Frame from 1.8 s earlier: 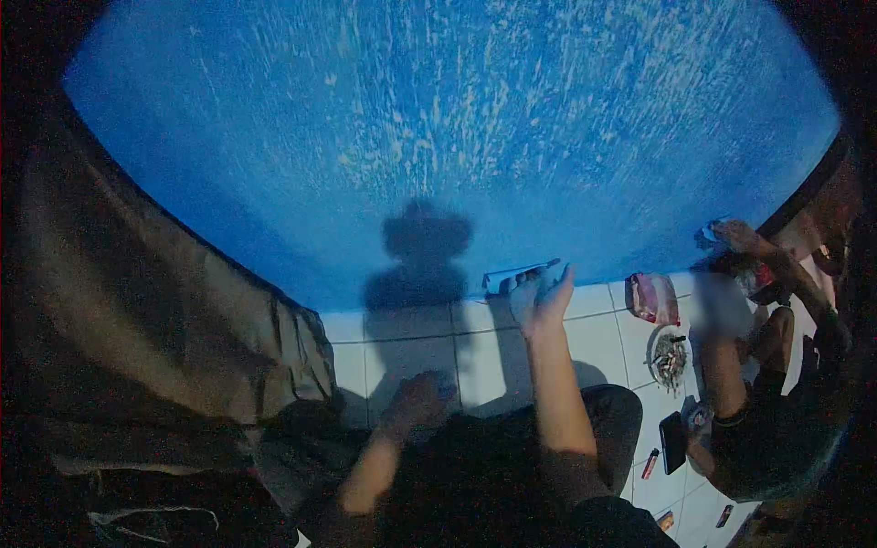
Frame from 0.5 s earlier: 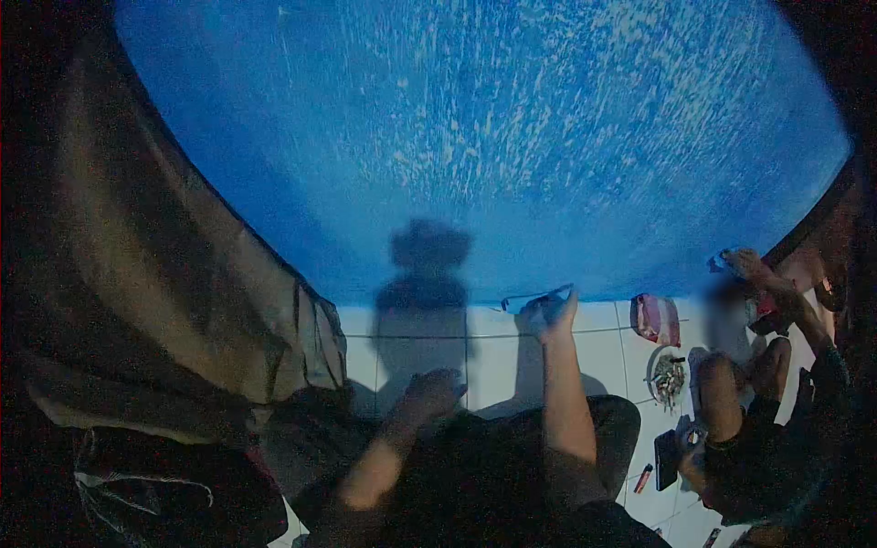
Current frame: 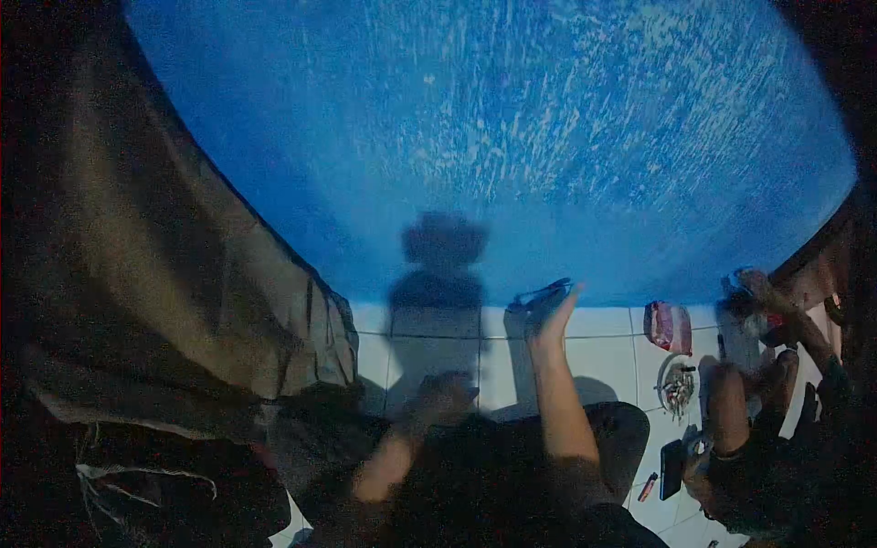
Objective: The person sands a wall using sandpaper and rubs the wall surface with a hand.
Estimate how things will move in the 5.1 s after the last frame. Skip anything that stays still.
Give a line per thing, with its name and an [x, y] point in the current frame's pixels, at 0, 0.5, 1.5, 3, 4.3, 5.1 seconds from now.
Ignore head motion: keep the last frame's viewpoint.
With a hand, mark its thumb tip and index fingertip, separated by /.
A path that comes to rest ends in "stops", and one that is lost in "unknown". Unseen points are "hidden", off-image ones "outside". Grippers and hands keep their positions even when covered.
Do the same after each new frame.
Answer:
large blue-dusted sandpaper sheet: [544, 293] [514, 273] outside outside [488, 175] [481, 211]
right hand: [579, 279]/[556, 268] [477, 300]/[495, 261] [547, 85]/[543, 4] [501, 16]/outside [508, 234]/[480, 170] [473, 254]/[459, 184]

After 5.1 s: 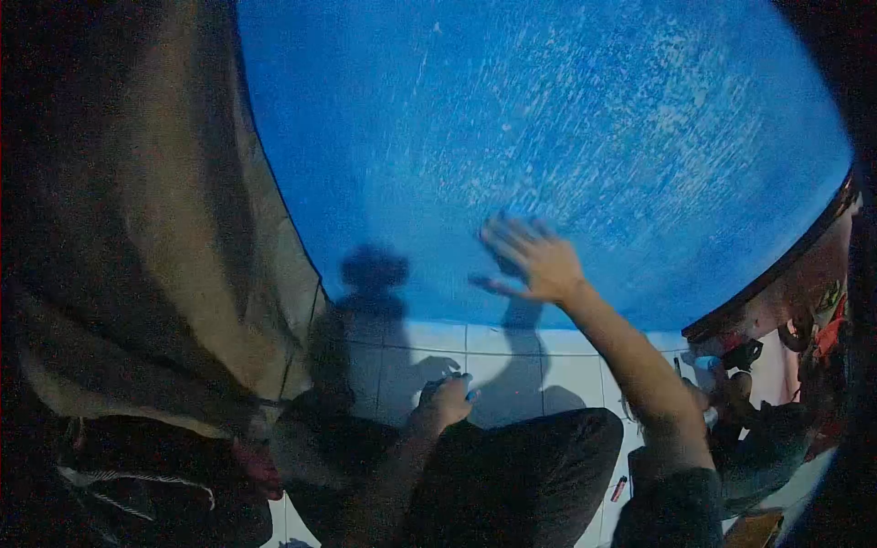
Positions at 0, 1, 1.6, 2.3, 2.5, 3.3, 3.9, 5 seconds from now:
large blue-dusted sandpaper sheet: [513, 234] [539, 223] [515, 343] [478, 346] [470, 349] [469, 365] [469, 365] [474, 360]
small folded sandpaper piece: [465, 385] [462, 388] [473, 377] [495, 385] [482, 386] hidden hidden hidden
left hand: [478, 394]/[465, 384] [469, 389]/[457, 379] [491, 382]/[483, 362] [472, 382]/[459, 350] [459, 377]/[449, 347] [468, 376]/[454, 373] [468, 382]/[457, 373] [474, 382]/[457, 372]
right hand: [501, 267]/[499, 211] [528, 251]/[528, 203] [524, 347]/[517, 336] [500, 361]/[489, 358] [494, 363]/[478, 360] [635, 393]/[644, 395] [629, 395]/[639, 398] [629, 399]/[643, 396]

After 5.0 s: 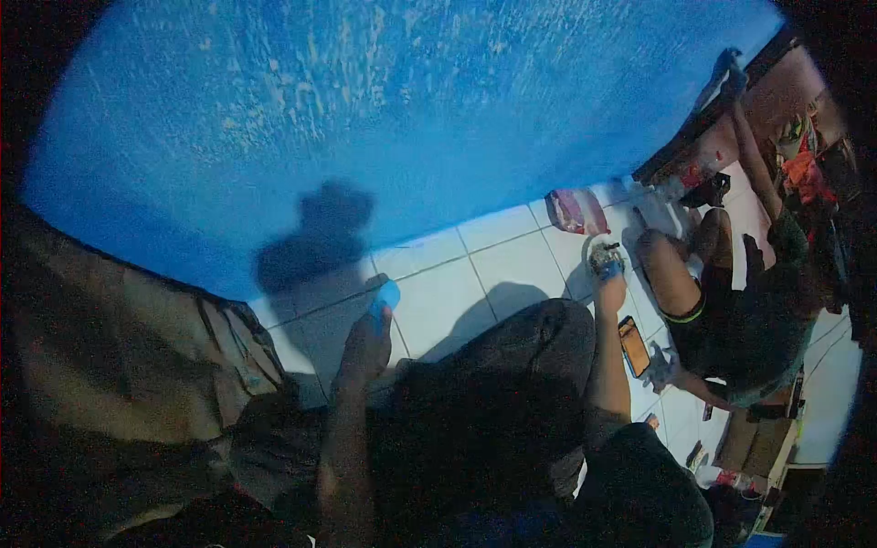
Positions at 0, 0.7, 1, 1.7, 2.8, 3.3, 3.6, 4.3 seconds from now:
cigarette: [611, 247] [614, 249] [637, 251] hidden hidden outside outside hidden
left hand: [393, 327]/[375, 320] [393, 330]/[377, 314] [386, 308]/[375, 311] [386, 308]/[380, 310] [386, 309]/[384, 309] [385, 308]/[383, 312] [384, 308]/[383, 312] [387, 315]/[382, 313]
right hand: [594, 271]/[609, 263] [612, 258]/[620, 255] [633, 255]/[631, 252] [687, 329]/[687, 298] outside outside outside [713, 340]/[713, 314]

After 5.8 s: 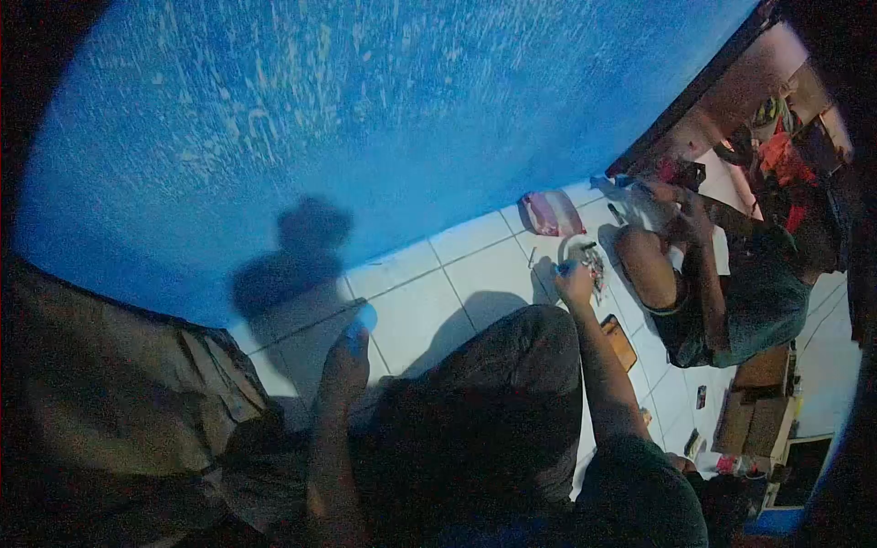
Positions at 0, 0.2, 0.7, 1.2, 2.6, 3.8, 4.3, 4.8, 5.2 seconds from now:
small folded sandpaper piece: hidden hidden hidden hidden [427, 310] [371, 341] [389, 338] [382, 345] [377, 351]
left hand: [366, 340]/[356, 327] [366, 357]/[357, 335] [357, 355]/[358, 331] [361, 336]/[349, 323] [371, 332]/[361, 320] [396, 343]/[388, 323] [399, 347]/[394, 325] [401, 352]/[391, 331] [404, 358]/[388, 337]
right hand: [554, 274]/[561, 264] [524, 244]/[537, 244] [577, 255]/[578, 252] [585, 263]/[591, 275] [398, 314]/[411, 298] unknown

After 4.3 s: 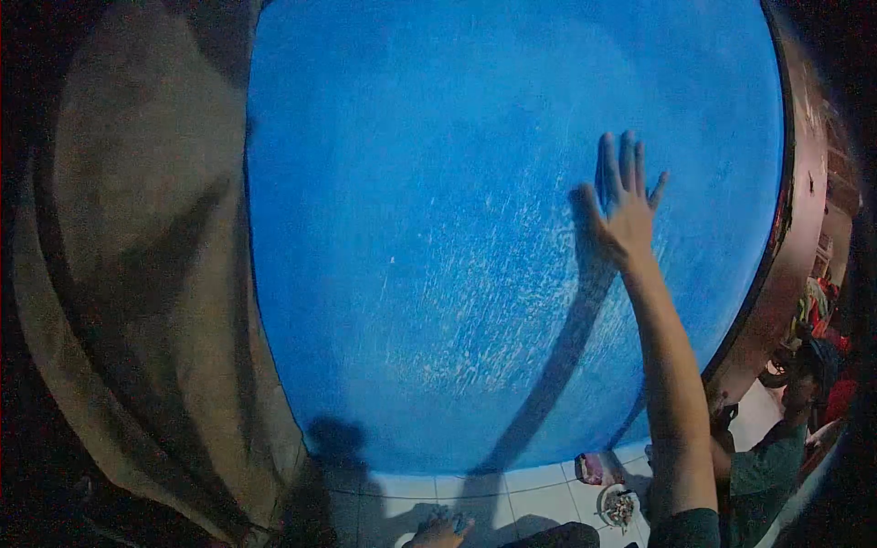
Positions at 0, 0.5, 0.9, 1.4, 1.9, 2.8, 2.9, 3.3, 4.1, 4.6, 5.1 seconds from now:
large blue-dusted sandpaper sheet: [622, 164] [622, 164] [650, 165] [574, 312] [619, 232] [467, 456] [467, 449] [584, 279] outside outside outside
small folded sandpaper piece: [454, 522] [447, 524] [442, 526] [435, 529] [440, 524] [446, 523] [445, 522] [450, 523] outside hidden hidden
left hand: [460, 529]/[460, 516] [462, 532]/[456, 519] [464, 535]/[453, 522] [463, 533]/[447, 521] [460, 536]/[450, 522] [454, 523]/[446, 516] [454, 523]/[446, 517] [458, 528]/[451, 521] [462, 527]/[453, 519] outside/[487, 540] outside/[323, 525]
right hand: [576, 191]/[604, 139] [566, 184]/[610, 133] [600, 191]/[635, 143] [551, 368]/[539, 318] [603, 269]/[601, 215] [458, 475]/[449, 449] [463, 471]/[453, 446] [533, 312]/[573, 271] [531, 535]/[514, 526] outside outside

